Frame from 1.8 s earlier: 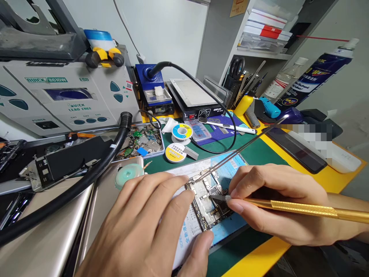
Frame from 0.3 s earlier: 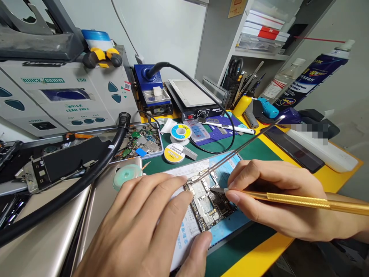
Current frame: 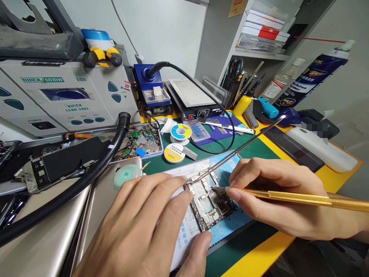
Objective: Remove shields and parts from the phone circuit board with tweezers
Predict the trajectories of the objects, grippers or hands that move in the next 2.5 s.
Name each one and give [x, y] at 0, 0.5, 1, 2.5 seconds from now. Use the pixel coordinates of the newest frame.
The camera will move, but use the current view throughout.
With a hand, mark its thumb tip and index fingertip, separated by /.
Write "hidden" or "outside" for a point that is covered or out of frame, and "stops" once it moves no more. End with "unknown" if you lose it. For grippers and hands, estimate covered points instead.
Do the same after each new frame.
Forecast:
gold-handled precision knife: [287, 196] [289, 195] [291, 196] [295, 198]
right hand: [226, 191]/[243, 201] [225, 189]/[246, 201] [227, 191]/[249, 203] [229, 192]/[253, 204]

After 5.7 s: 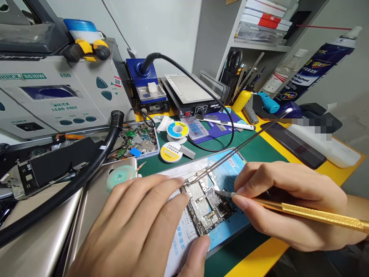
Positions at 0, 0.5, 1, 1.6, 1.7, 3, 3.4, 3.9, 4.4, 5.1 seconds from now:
gold-handled precision knife: [299, 212] [298, 217] [297, 220] [299, 228] [298, 230] [299, 225] [297, 233] [295, 232] [291, 220] [288, 202]
right hand: [233, 200]/[256, 213] [233, 202]/[253, 211] [232, 203]/[248, 213] [236, 203]/[247, 219] [235, 205]/[247, 221] [237, 200]/[254, 218] [234, 205]/[246, 222] [234, 205]/[244, 223] [229, 200]/[241, 210] [222, 197]/[233, 204]

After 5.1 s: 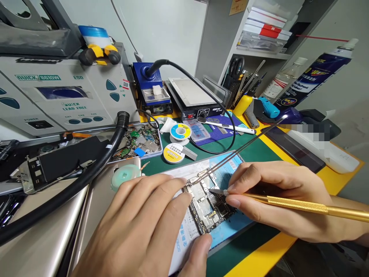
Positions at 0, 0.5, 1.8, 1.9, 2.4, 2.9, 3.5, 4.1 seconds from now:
gold-handled precision knife: [286, 203] [286, 204] [290, 210] [291, 211] [295, 213] [298, 212] stops
right hand: [223, 198]/[233, 205] [224, 200]/[233, 207] [227, 206]/[240, 215] [228, 206]/[241, 216] [227, 212]/[244, 223] [232, 212]/[251, 224] [234, 214]/[253, 222] [230, 211]/[248, 220]

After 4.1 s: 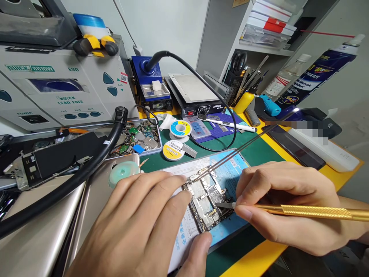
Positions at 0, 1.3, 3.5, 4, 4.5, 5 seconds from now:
gold-handled precision knife: [300, 211] [310, 219] [316, 210] [316, 212] [316, 219] [316, 220]
left hand: [193, 217]/[191, 200] [193, 216]/[191, 198] [190, 217]/[192, 197] [200, 227]/[199, 202] [189, 220]/[190, 198] [185, 219]/[192, 199]
right hand: [231, 209]/[248, 219] [237, 221]/[259, 229] [244, 225]/[267, 222] [242, 214]/[264, 219] [245, 208]/[268, 222] [242, 211]/[265, 225]

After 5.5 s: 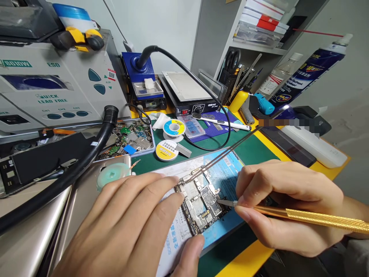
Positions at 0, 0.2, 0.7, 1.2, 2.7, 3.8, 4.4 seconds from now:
gold-handled precision knife: [304, 216] [303, 215] [302, 216] [301, 216] [300, 218] [299, 227] [299, 229]
left hand: [181, 219]/[185, 198] [179, 220]/[184, 198] [179, 221]/[182, 200] [203, 234]/[201, 205] [182, 225]/[182, 204] [185, 219]/[185, 199] [185, 219]/[184, 201]
right hand: [233, 209]/[252, 219] [233, 207]/[249, 217] [231, 204]/[251, 217] [231, 204]/[250, 216] [232, 196]/[249, 213] [234, 206]/[242, 223] [234, 203]/[239, 221]

